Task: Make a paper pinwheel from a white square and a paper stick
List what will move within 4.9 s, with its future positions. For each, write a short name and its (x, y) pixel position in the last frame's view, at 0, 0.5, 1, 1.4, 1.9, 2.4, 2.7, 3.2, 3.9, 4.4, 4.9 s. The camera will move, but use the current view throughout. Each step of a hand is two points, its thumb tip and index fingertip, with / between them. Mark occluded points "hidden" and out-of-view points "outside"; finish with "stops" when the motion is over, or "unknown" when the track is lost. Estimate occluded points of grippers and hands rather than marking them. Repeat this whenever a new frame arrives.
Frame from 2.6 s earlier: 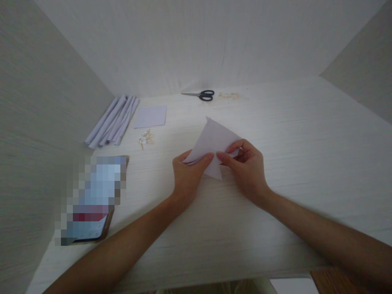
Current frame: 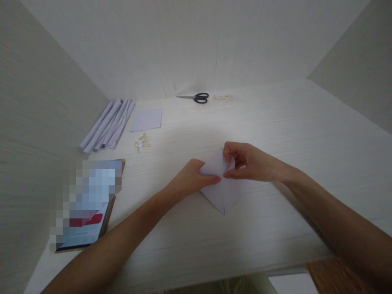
white paper pinwheel: (222, 178) (222, 179) (222, 178) (219, 173) (204, 153) (206, 153) stops
left hand: (220, 179)/(218, 180) (220, 180)/(218, 180) (220, 179)/(217, 180) (218, 172)/(215, 172) (203, 151)/(202, 150) (205, 152)/(204, 152) (207, 153)/(206, 154) (209, 154)/(207, 156) stops
right hand: (227, 176)/(232, 163) (225, 176)/(231, 163) (225, 175)/(231, 163) (223, 166)/(226, 152) (228, 155)/(225, 149) (219, 158)/(221, 159) (215, 155)/(218, 157) (214, 154)/(216, 157) stops

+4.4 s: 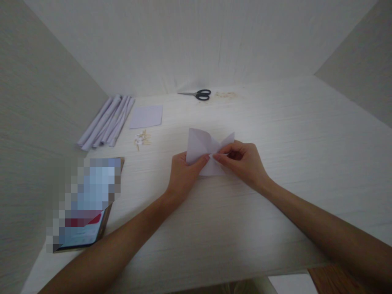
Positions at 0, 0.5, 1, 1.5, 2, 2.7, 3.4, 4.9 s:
white paper pinwheel: (211, 154) (211, 153) (211, 153) (211, 153) (211, 153) (211, 153) (211, 153) (221, 180)
left hand: (210, 155)/(207, 158) (210, 156)/(208, 159) (211, 155)/(208, 158) (211, 155)/(208, 159) (211, 155)/(208, 159) (211, 155)/(207, 160) (211, 155)/(208, 157) (220, 180)/(219, 180)
right hand: (214, 155)/(216, 158) (213, 154)/(215, 157) (214, 154)/(216, 157) (213, 152)/(215, 155) (214, 152)/(215, 156) (214, 153)/(215, 155) (214, 153)/(232, 128) (223, 177)/(213, 147)

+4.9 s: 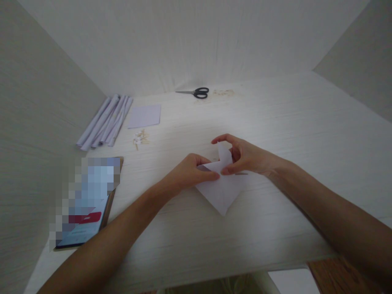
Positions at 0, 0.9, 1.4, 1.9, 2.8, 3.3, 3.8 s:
white paper pinwheel: (221, 176) (221, 175) (220, 174) (205, 150) (208, 152) stops
left hand: (220, 175)/(219, 176) (221, 176)/(220, 177) (219, 174)/(217, 174) (204, 147)/(205, 147) (209, 153)/(210, 153) (209, 154)/(209, 156) (209, 154)/(210, 156)
right hand: (222, 173)/(212, 144) (223, 173)/(216, 144) (222, 170)/(217, 143) (231, 148)/(232, 140) (216, 152)/(219, 154) (213, 152)/(218, 155) (211, 152)/(217, 155)

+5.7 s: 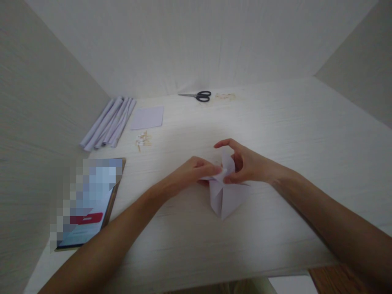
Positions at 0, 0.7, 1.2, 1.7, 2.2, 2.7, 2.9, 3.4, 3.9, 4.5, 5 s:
white paper pinwheel: (223, 181) (223, 181) (218, 165) (211, 156) stops
right hand: (225, 181)/(215, 149) (224, 180)/(213, 147) (229, 154)/(225, 135) (226, 160)/(225, 155) (226, 170)/(224, 164) (224, 155)/(225, 155) (223, 153)/(224, 157) (216, 157)/(219, 162) stops

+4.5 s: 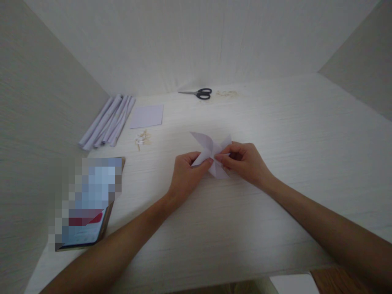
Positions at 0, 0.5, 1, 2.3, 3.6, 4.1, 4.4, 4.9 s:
white paper pinwheel: (213, 155) (213, 155) (213, 155) (219, 147) (216, 150) stops
left hand: (212, 160)/(214, 163) (212, 158)/(214, 162) (212, 159)/(214, 163) (213, 157)/(209, 149) (214, 158)/(214, 154) (214, 157)/(215, 156) (213, 158)/(213, 159) (211, 159)/(212, 161)
right hand: (216, 156)/(220, 161) (216, 156)/(219, 161) (215, 156)/(217, 161) (222, 150)/(235, 130) (218, 155)/(231, 137) (217, 156)/(231, 138) (217, 157)/(228, 140) (217, 156)/(228, 141)

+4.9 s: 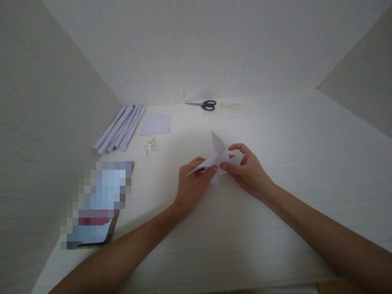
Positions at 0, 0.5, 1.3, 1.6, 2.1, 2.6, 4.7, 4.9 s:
white paper pinwheel: (219, 159) (219, 159) (218, 158) (219, 158) (219, 159) (215, 158) hidden (209, 222)
small pin with white paper head: hidden hidden hidden hidden hidden hidden (159, 139) (175, 144)
left hand: (216, 166)/(216, 168) (216, 166)/(216, 168) (216, 165)/(215, 166) (217, 165)/(216, 164) (217, 165)/(216, 164) (212, 163)/(210, 160) unknown
right hand: (221, 164)/(231, 150) (221, 165)/(231, 150) (220, 163)/(231, 149) (221, 163)/(231, 150) (221, 164)/(231, 150) (229, 159)/(233, 145) (157, 140)/(153, 140) (173, 140)/(171, 141)

